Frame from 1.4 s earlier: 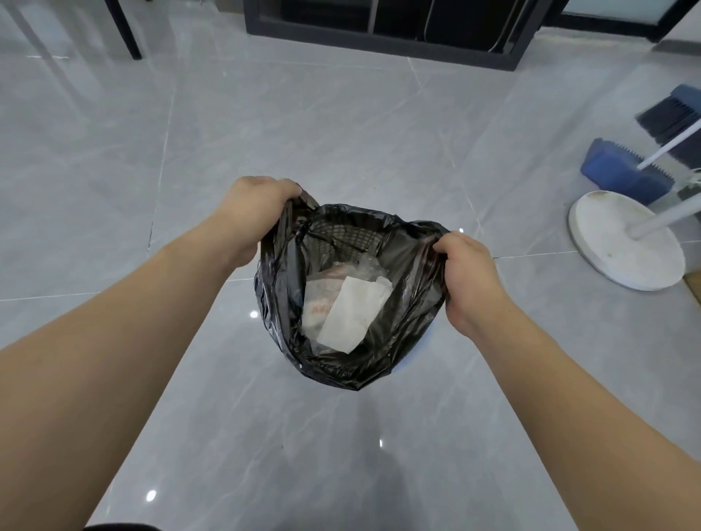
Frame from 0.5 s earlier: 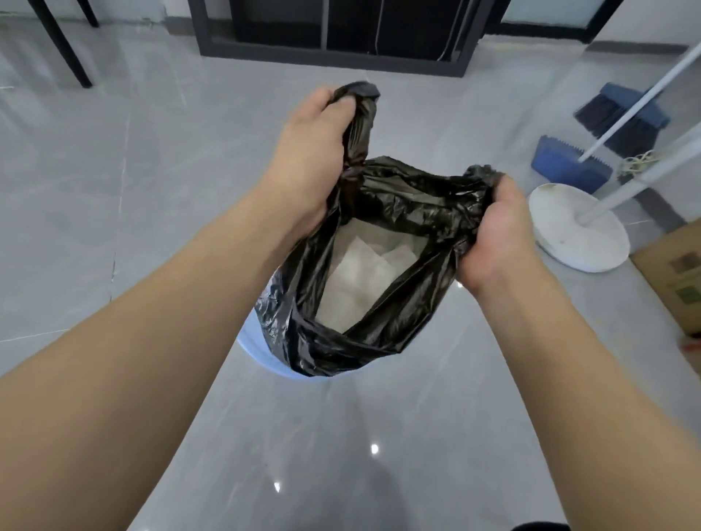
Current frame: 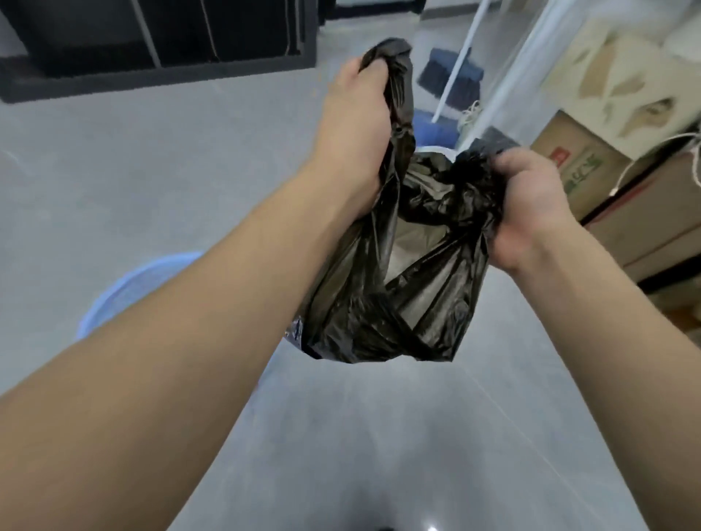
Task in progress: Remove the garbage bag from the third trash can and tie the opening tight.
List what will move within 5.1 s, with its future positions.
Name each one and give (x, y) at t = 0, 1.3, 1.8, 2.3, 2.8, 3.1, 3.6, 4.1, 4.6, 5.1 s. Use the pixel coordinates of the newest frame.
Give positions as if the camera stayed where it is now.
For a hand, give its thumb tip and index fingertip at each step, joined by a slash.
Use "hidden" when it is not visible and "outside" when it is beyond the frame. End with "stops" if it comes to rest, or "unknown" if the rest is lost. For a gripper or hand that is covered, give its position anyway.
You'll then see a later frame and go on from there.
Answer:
black garbage bag: (400, 257) (442, 340) (447, 353) (468, 349) (438, 380) (428, 435) (446, 312) (437, 351) (442, 337) (429, 327)
left hand: (377, 77)/(396, 85) (464, 350)/(507, 286) (477, 333)/(469, 329) (414, 275)/(416, 278) (375, 355)/(366, 357) (375, 455)/(345, 432) (370, 307)/(369, 311) (408, 378)/(402, 395) (386, 339)/(387, 351) (394, 367)/(386, 372)
right hand: (470, 169)/(442, 159) (574, 352)/(543, 346) (493, 379)/(523, 302) (533, 311)/(545, 328) (485, 450)/(513, 448) (511, 453)/(528, 475) (498, 345)/(500, 359) (480, 390)/(487, 398) (480, 344)/(466, 345) (475, 318)/(461, 311)

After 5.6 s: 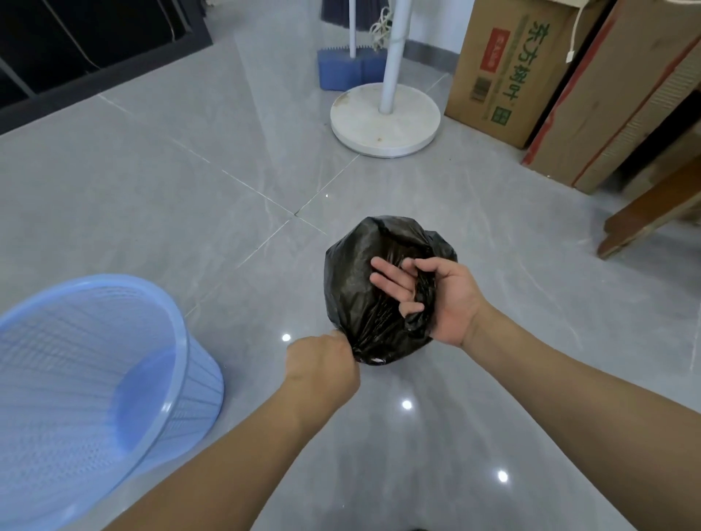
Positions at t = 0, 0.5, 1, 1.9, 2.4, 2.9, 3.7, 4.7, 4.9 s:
black garbage bag: (378, 290) (390, 287) (390, 306) (390, 299) (395, 323) (392, 322) (400, 324) (388, 343) (376, 350)
left hand: (335, 352)/(332, 350) (317, 334)/(321, 334) (346, 281)/(349, 281) (372, 249)/(384, 244) (372, 258)/(376, 270) (363, 267)/(369, 277) (366, 278)/(376, 289) (391, 305)/(381, 281) (355, 298)/(362, 285)
right hand: (407, 268)/(402, 267) (416, 260)/(406, 245) (393, 296)/(380, 304) (401, 305)/(408, 307) (396, 310)/(394, 312) (401, 302)/(419, 301) (428, 293)/(418, 279) (413, 299)/(402, 292) (394, 311)/(401, 312)

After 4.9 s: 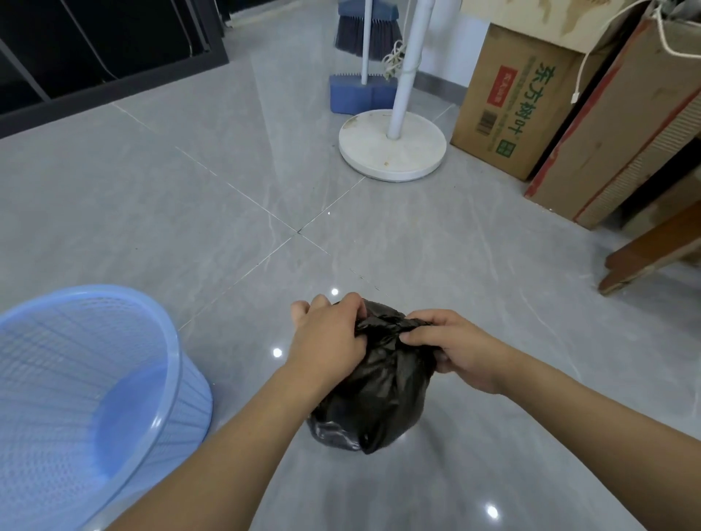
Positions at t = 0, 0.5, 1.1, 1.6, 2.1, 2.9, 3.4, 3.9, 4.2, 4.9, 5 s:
black garbage bag: (376, 380) (387, 368) (396, 350) (398, 353) (392, 357) (405, 374) (413, 396) (443, 419) (434, 395) (403, 390) (400, 395)
left hand: (356, 324)/(365, 310) (388, 354)/(375, 346) (373, 334)/(377, 324) (370, 343)/(380, 318) (367, 317)/(360, 329) (397, 346)/(372, 380) (336, 337)/(340, 315) (431, 413)/(387, 401) (424, 396)/(380, 414) (382, 374)/(371, 398) (373, 382)/(362, 403)
right hand: (397, 340)/(404, 342) (409, 324)/(413, 326) (404, 304)/(401, 321) (415, 296)/(395, 315) (424, 289)/(408, 312) (431, 290)/(434, 310) (443, 327)/(495, 355) (436, 331)/(472, 348) (436, 327)/(453, 337) (431, 349)/(475, 376) (426, 368)/(470, 410)

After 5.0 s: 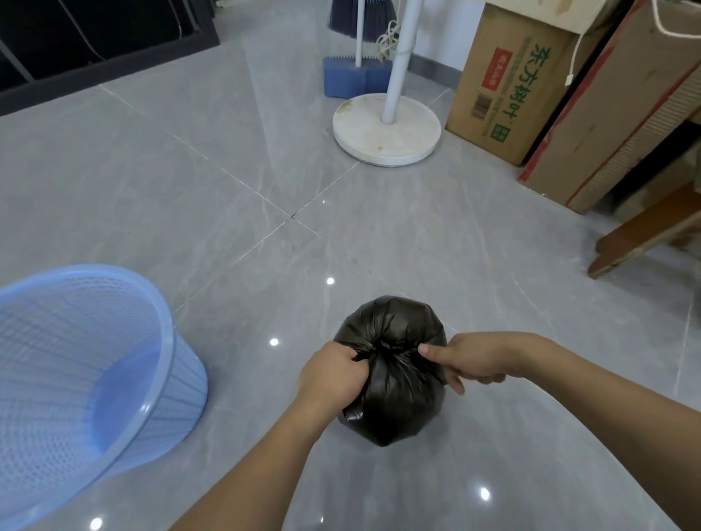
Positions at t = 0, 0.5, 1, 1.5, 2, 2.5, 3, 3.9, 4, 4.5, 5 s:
black garbage bag: (391, 372) (390, 360) (394, 357) (393, 361) (401, 366) (403, 369) (404, 371) (411, 382) (415, 383) (415, 379) (418, 378)
left hand: (365, 360)/(354, 380) (392, 387)/(384, 402) (358, 345)/(361, 349) (374, 321)/(383, 335) (371, 313)/(382, 328) (376, 309)/(388, 317) (381, 330)/(375, 315) (385, 354)/(390, 334) (399, 361)/(397, 342) (387, 356)/(393, 345) (381, 351)/(398, 340)
right hand: (417, 346)/(459, 385) (399, 313)/(392, 341) (402, 356)/(415, 366) (399, 359)/(417, 363) (430, 343)/(408, 311) (415, 342)/(414, 339) (411, 333)/(405, 330) (425, 342)/(421, 348) (424, 341)/(424, 347) (439, 335)/(415, 323) (435, 343)/(415, 329)

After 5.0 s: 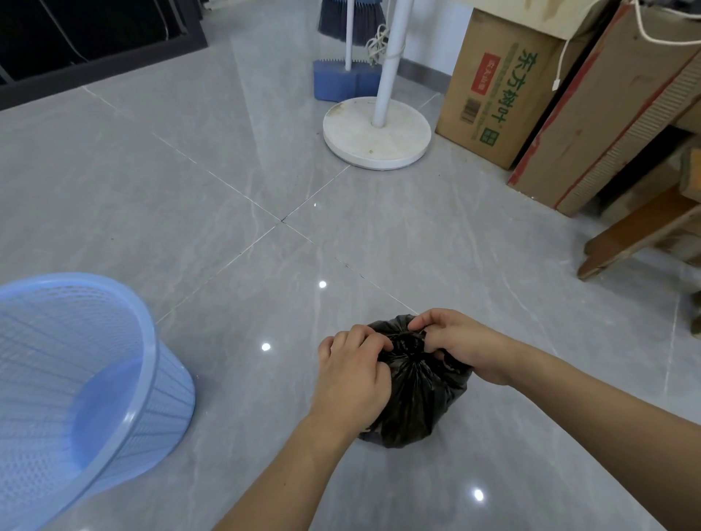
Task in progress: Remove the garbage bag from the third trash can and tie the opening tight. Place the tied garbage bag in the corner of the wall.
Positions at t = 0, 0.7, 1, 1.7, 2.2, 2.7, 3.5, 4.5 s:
black garbage bag: (412, 385) (409, 379) (411, 372) (413, 384) (411, 390) (400, 391) (390, 364) (390, 221)
left hand: (374, 359)/(391, 347) (373, 348)/(384, 343) (371, 349)/(386, 338) (392, 333)/(394, 329) (408, 333)/(411, 338) (386, 323)/(388, 329) (327, 327)/(333, 346) (330, 153)/(349, 168)
right hand: (428, 349)/(408, 335) (415, 323)/(410, 329) (417, 309)/(414, 325) (421, 312)/(417, 329) (419, 319)/(417, 326) (422, 333)/(409, 324) (429, 312)/(428, 317) (439, 167)/(437, 177)

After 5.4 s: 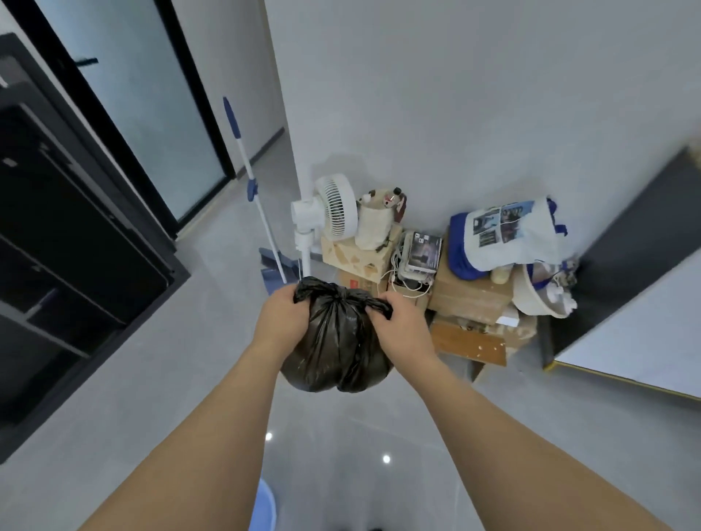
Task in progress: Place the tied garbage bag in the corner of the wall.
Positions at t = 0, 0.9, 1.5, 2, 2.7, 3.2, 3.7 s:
black garbage bag: (338, 337) outside hidden hidden hidden outside outside
left hand: (305, 294)/(316, 297) outside unknown
right hand: (370, 305)/(368, 305) outside unknown

